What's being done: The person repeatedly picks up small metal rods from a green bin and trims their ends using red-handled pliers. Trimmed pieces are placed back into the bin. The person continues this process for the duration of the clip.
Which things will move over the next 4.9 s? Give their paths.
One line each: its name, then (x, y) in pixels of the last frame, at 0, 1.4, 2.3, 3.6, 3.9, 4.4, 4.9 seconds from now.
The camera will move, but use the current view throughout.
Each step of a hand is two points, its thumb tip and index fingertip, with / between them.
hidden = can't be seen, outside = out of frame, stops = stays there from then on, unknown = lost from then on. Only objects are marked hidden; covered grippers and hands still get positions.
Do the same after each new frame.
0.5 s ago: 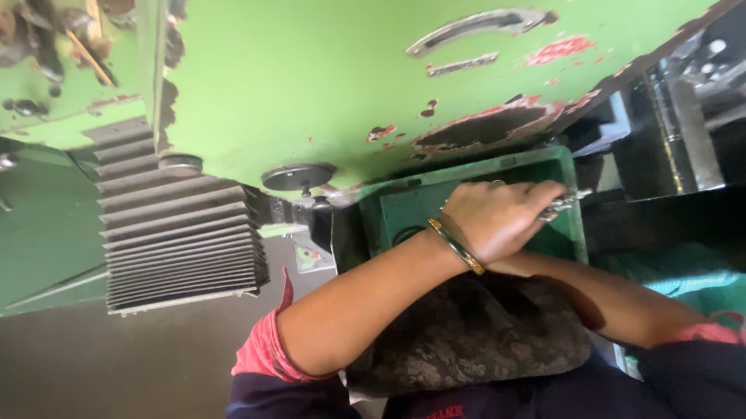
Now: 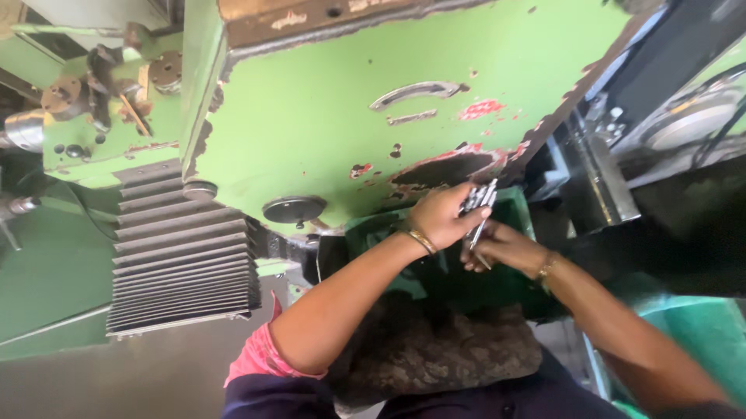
bunch of small metal rods: (479, 203) (478, 237) (498, 270) (477, 262) (479, 245) (480, 244) (473, 255)
left hand: (490, 211)/(480, 195) (488, 245)/(474, 235) (483, 273)/(510, 254) (497, 225)/(493, 198) (492, 211)/(490, 185) (506, 199)/(503, 167) (491, 210)/(479, 191)
right hand: (474, 244)/(466, 238) (519, 237)/(505, 234) (496, 271)/(489, 246) (472, 267)/(461, 258) (473, 258)/(468, 243) (472, 251)/(464, 235) (490, 237)/(468, 237)

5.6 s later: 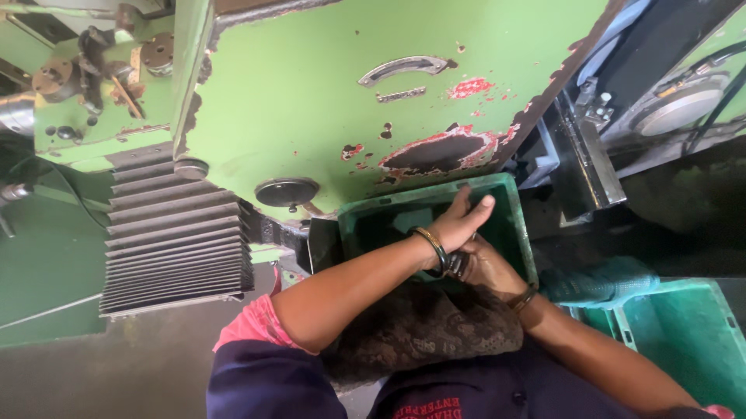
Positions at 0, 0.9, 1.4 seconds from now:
bunch of small metal rods: (456, 264) (513, 258) (549, 255)
left hand: (488, 198)/(464, 187) (506, 201)/(491, 147) (510, 204)/(518, 163)
right hand: (459, 239)/(448, 225) (459, 223)/(446, 206) (544, 250)/(526, 241)

